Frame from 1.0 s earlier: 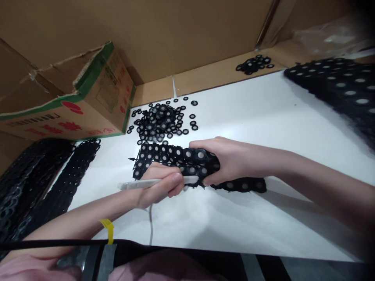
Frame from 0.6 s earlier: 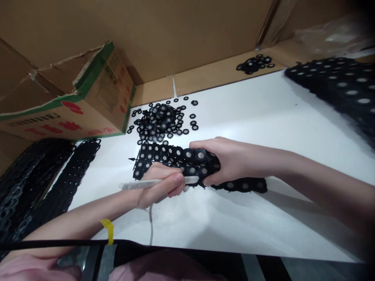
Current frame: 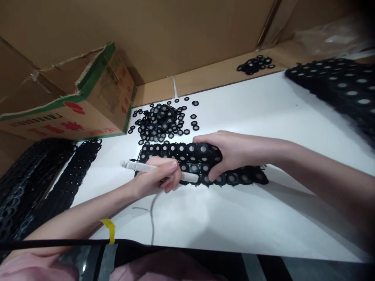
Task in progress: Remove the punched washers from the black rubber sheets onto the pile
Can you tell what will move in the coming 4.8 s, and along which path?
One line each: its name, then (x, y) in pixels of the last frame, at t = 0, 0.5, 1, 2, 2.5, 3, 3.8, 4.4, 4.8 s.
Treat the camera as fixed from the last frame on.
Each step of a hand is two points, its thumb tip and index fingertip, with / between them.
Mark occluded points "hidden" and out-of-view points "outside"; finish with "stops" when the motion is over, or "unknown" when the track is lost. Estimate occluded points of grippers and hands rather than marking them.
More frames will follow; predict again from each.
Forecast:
white pen-like tool: (159, 171) (155, 150) (158, 155) (156, 163) (154, 165) (153, 173) (155, 176) (158, 174) (150, 177)
left hand: (179, 163)/(172, 191) (171, 140)/(170, 159) (177, 144)/(171, 164) (176, 153)/(169, 174) (173, 153)/(169, 176) (174, 164)/(167, 186) (178, 169)/(165, 189) (177, 167)/(173, 185) (171, 168)/(162, 191)
right hand: (205, 177)/(199, 154) (194, 145)/(194, 147) (194, 144)/(195, 147) (193, 155)/(195, 152) (194, 168)/(194, 154) (197, 171)/(196, 155) (197, 173)/(195, 156) (196, 181)/(195, 156) (196, 180)/(193, 158)

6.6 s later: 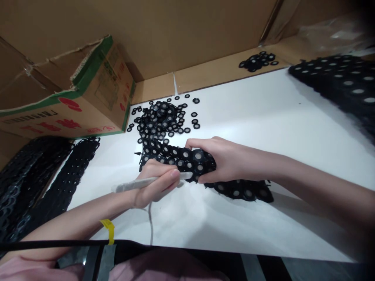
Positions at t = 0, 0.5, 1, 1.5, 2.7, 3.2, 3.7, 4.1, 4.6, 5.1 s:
white pen-like tool: (153, 182) (155, 179) (157, 170) (153, 138) (156, 147) (153, 151) (157, 154) (150, 159) (155, 162) (148, 172)
black punched rubber sheet: (203, 167) (203, 167) (202, 156) (201, 153) (201, 154) (202, 155) (203, 156) (204, 153) (204, 154) (203, 157)
left hand: (178, 169)/(163, 192) (181, 171)/(164, 192) (180, 160)/(166, 187) (169, 126)/(166, 148) (174, 135)/(169, 156) (172, 138)/(168, 161) (178, 141)/(169, 164) (168, 145)/(173, 166) (177, 153)/(173, 176) (170, 160)/(168, 184)
right hand: (198, 179)/(189, 158) (199, 180)/(194, 159) (203, 168)/(190, 141) (192, 148)/(194, 136) (190, 140)/(191, 139) (192, 146)/(194, 143) (192, 149)/(190, 143) (192, 159)/(182, 139) (194, 159)/(182, 142) (196, 171)/(189, 153)

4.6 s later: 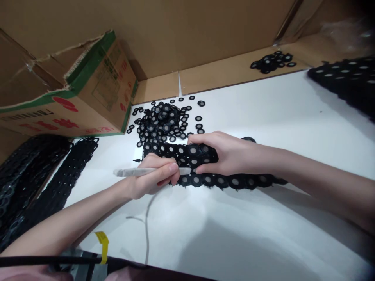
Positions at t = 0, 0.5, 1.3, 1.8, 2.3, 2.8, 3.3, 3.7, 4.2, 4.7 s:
white pen-like tool: (152, 172) (144, 184) (144, 169) (146, 155) (148, 160) (150, 161) (148, 160) (144, 165) (147, 169) (146, 170)
left hand: (178, 164)/(172, 188) (169, 173)/(166, 198) (168, 161)/(160, 189) (163, 143)/(165, 162) (167, 147)/(165, 168) (170, 149)/(167, 168) (166, 149)/(165, 168) (163, 153)/(162, 175) (170, 159)/(163, 179) (165, 158)/(164, 178)
right hand: (196, 169)/(184, 149) (198, 183)/(191, 163) (195, 178)/(186, 151) (189, 148)/(188, 147) (190, 148)/(188, 149) (189, 148)/(188, 149) (188, 157)/(186, 146) (187, 159)/(186, 152) (188, 159)/(186, 153) (185, 169)/(182, 150)

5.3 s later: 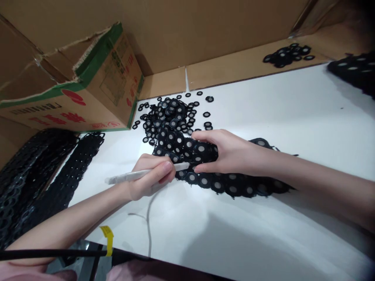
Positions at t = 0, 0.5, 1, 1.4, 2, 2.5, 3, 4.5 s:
white pen-like tool: (148, 173) (149, 175) (141, 177) (142, 179) (147, 174) (150, 143) (136, 153) (143, 170)
black punched rubber sheet: (217, 167) (218, 167) (217, 171) (217, 172) (221, 173) (229, 176) (222, 172) (220, 175)
left hand: (171, 161)/(164, 185) (175, 165)/(164, 188) (166, 168)/(160, 191) (168, 170)/(159, 193) (171, 168)/(159, 194) (170, 135)/(164, 162) (162, 141)/(161, 165) (167, 158)/(164, 183)
right hand: (193, 168)/(184, 141) (194, 169)/(184, 139) (190, 179)/(180, 146) (190, 179)/(179, 146) (198, 180)/(183, 151) (207, 181)/(204, 164) (191, 149)/(192, 151) (192, 163)/(191, 156)

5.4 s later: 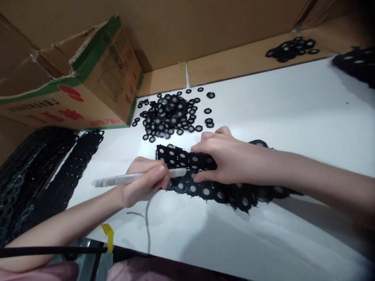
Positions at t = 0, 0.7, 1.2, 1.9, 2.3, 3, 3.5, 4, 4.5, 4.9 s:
white pen-like tool: (140, 178) (143, 179) (143, 177) (143, 176) (145, 176) (143, 175) (145, 178) (149, 182) (147, 184) (144, 186)
black punched rubber sheet: (222, 174) (221, 174) (221, 174) (221, 175) (221, 175) (220, 166) stops
left hand: (166, 164)/(161, 191) (170, 167)/(162, 196) (169, 165)/(161, 194) (169, 166)/(162, 194) (171, 166)/(156, 195) (169, 163)/(167, 186) (169, 164)/(166, 190) (177, 168)/(165, 192) (170, 170)/(163, 194) (171, 173)/(158, 199)
right hand: (192, 180)/(202, 168) (195, 179)/(202, 171) (196, 179)/(201, 171) (195, 179)/(202, 171) (195, 180)/(198, 167) (197, 168)/(195, 152) (194, 168)/(185, 146) (195, 168)/(181, 140) (200, 177)/(184, 149) (201, 179)/(185, 151)

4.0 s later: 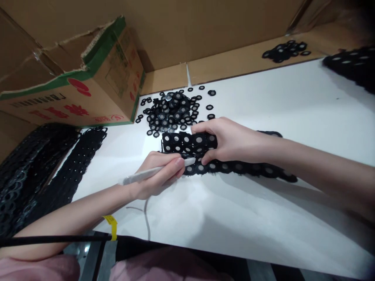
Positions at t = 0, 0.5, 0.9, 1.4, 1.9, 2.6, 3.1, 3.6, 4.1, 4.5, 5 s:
white pen-like tool: (157, 171) (155, 173) (152, 174) (154, 175) (146, 154) (153, 144) (151, 145) (149, 152) (152, 153) (146, 160) (148, 166)
left hand: (184, 157)/(172, 181) (178, 158)/(170, 183) (178, 162)/(166, 187) (183, 166)/(167, 190) (170, 144)/(160, 172) (172, 132)/(170, 152) (169, 135)/(167, 155) (170, 140)/(168, 162) (175, 143)/(166, 165) (167, 147)/(164, 170) (171, 155)/(163, 176)
right hand: (199, 160)/(184, 134) (204, 168)/(188, 142) (206, 169)/(189, 144) (205, 170)/(188, 144) (198, 161)/(189, 136) (192, 133)/(194, 136) (187, 147)/(192, 138) (187, 148)/(191, 140) (189, 148)/(193, 142) (189, 158)/(181, 139) (189, 159)/(179, 135)

